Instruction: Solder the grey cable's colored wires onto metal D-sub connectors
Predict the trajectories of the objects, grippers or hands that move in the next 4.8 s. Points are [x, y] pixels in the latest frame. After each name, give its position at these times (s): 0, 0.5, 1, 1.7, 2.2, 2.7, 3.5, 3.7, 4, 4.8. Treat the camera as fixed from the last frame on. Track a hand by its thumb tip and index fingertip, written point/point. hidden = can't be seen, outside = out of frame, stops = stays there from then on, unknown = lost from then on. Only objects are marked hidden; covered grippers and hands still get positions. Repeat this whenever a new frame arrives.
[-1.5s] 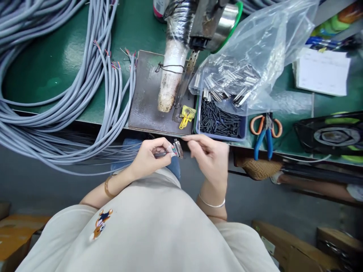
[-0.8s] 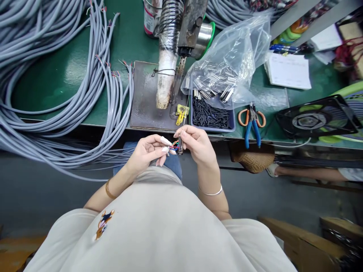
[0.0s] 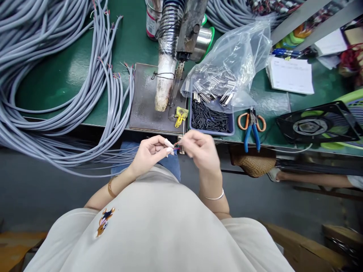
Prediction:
grey cable with D-sub connector attached: [173, 147] [170, 136] [169, 138] [174, 142] [171, 135] [169, 135] [163, 123] stops
thin pale stick: [184, 128] [209, 109] [217, 104] [185, 119] hidden hidden [181, 104] [181, 104] [179, 102] hidden
left hand: [175, 149]/[169, 147] [170, 140]/[166, 138] [169, 138]/[165, 141] [179, 140]/[172, 144] [167, 136]/[167, 136] [172, 140]/[171, 141] [169, 124]/[163, 126] [168, 125]/[163, 126] [168, 123]/[163, 123] [168, 122]/[164, 124]
right hand: [182, 136]/[182, 145] [204, 122]/[204, 120] [218, 108]/[217, 113] [180, 131]/[177, 132] [180, 132]/[178, 127] [177, 133]/[172, 129] [173, 127]/[176, 130] [174, 126]/[175, 128] [173, 123]/[174, 126] [172, 121]/[172, 124]

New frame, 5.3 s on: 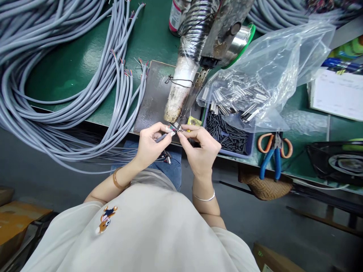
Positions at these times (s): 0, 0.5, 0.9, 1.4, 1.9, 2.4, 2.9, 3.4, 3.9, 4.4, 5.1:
grey cable with D-sub connector attached: [171, 131] [171, 131] [171, 133] [171, 135] [171, 136] [170, 131] [171, 132] [171, 134] [177, 148] [177, 150] [176, 154]
thin pale stick: hidden hidden hidden hidden hidden hidden hidden hidden [197, 123] [198, 118] [197, 131]
left hand: [174, 134]/[171, 136] [174, 134]/[172, 136] [173, 135]/[171, 137] [176, 138]/[169, 140] [176, 137]/[166, 139] [174, 133]/[170, 134] [172, 134]/[170, 136] [178, 136]/[169, 137] [182, 150]/[177, 144] [184, 152]/[177, 154] [181, 155]/[175, 157]
right hand: [180, 133]/[180, 138] [181, 133]/[181, 139] [180, 136]/[181, 141] [183, 139]/[182, 140] [184, 141]/[185, 140] [181, 135]/[180, 138] [181, 136]/[181, 140] [182, 138]/[181, 140] [188, 140]/[190, 144] [186, 141]/[191, 145] [196, 140]/[200, 143]

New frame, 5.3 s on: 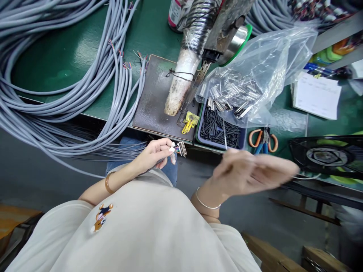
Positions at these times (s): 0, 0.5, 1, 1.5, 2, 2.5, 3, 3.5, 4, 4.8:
grey cable with D-sub connector attached: [176, 148] [170, 142] [172, 142] [169, 159] hidden hidden hidden hidden hidden hidden
grey cable with colored wire ends: hidden [141, 71] [141, 71] [141, 71] [131, 74] hidden [166, 143] stops
thin pale stick: [225, 136] [207, 124] [202, 122] [211, 132] [210, 131] [203, 122] [197, 115] [193, 117] stops
left hand: [180, 149]/[173, 152] [173, 144]/[168, 148] [175, 147]/[170, 146] [171, 159]/[172, 159] [137, 89]/[130, 90] [200, 190]/[204, 176] [163, 146]/[163, 145] [174, 146]/[171, 146] [170, 147]/[172, 146] [173, 145]/[168, 143]
right hand: [233, 150]/[231, 151] [182, 144]/[181, 135] [183, 142]/[180, 134] [229, 142]/[218, 138] [221, 145]/[213, 139] unknown

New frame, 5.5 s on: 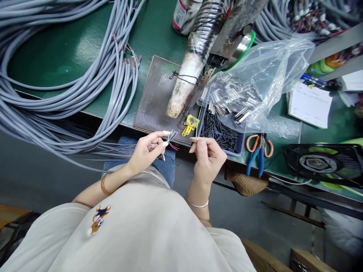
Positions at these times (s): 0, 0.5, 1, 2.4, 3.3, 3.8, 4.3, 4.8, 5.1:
thin pale stick: [200, 125] [196, 120] [195, 121] [197, 120] [196, 120] [195, 120] [196, 121] [191, 127] [195, 134]
left hand: [170, 144]/[171, 135] [174, 150]/[170, 146] [171, 141]/[168, 146] [177, 147]/[170, 149] [173, 148]/[170, 149] [171, 146]/[169, 146] [175, 149]/[171, 149] [176, 145]/[169, 146] [176, 146]/[167, 146]
right hand: [198, 140]/[189, 141] [177, 140]/[174, 141] [179, 141]/[177, 144] [178, 141]/[179, 144] [178, 141]/[178, 144] [177, 142]/[176, 145] [177, 142]/[178, 146] [174, 143]/[173, 148] [200, 138]/[191, 147]

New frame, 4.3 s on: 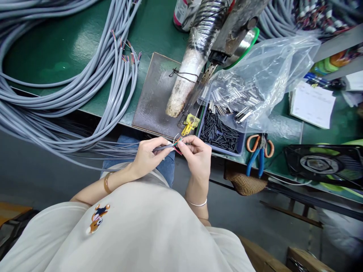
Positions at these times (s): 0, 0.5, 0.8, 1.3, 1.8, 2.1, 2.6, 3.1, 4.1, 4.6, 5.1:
grey cable with colored wire ends: [169, 146] [167, 142] [166, 141] [170, 143] [172, 192] [152, 136] [130, 125] [147, 129] [167, 135] [169, 131] [170, 127]
metal D-sub connector: hidden hidden hidden hidden hidden hidden hidden [238, 122] [193, 134] [179, 131] [181, 128]
thin pale stick: [196, 120] [191, 127] [195, 134] [192, 134] [223, 130] hidden hidden hidden [205, 119] [202, 117] hidden
left hand: [175, 149]/[171, 149] [175, 144]/[168, 145] [175, 145]/[166, 146] [177, 145]/[166, 147] [174, 196]/[175, 202] [160, 141]/[152, 139] [136, 127]/[131, 127] [154, 133]/[147, 131] [177, 140]/[166, 139] [179, 131]/[170, 136] [180, 128]/[171, 133]
right hand: [177, 141]/[178, 146] [173, 142]/[172, 147] [200, 138]/[191, 147] [186, 142]/[182, 150] [216, 151]/[215, 149] [235, 112]/[235, 113] [216, 115]/[222, 117] [230, 119]/[231, 124] [198, 143]/[198, 143] [182, 138]/[184, 143] [182, 134]/[182, 138]

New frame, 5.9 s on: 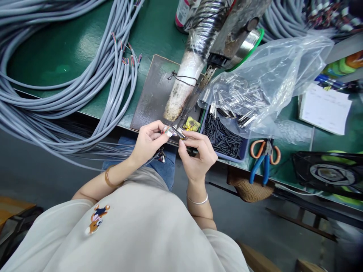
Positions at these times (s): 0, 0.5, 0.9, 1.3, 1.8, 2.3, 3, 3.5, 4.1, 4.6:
right hand: [180, 141]/[180, 145] [207, 144]/[212, 140] [182, 140]/[183, 144] [180, 138]/[182, 142] [180, 137]/[182, 141] [211, 146]/[213, 144] [179, 141]/[180, 145] [179, 138]/[179, 141] [178, 138]/[179, 139] [178, 138]/[180, 142]

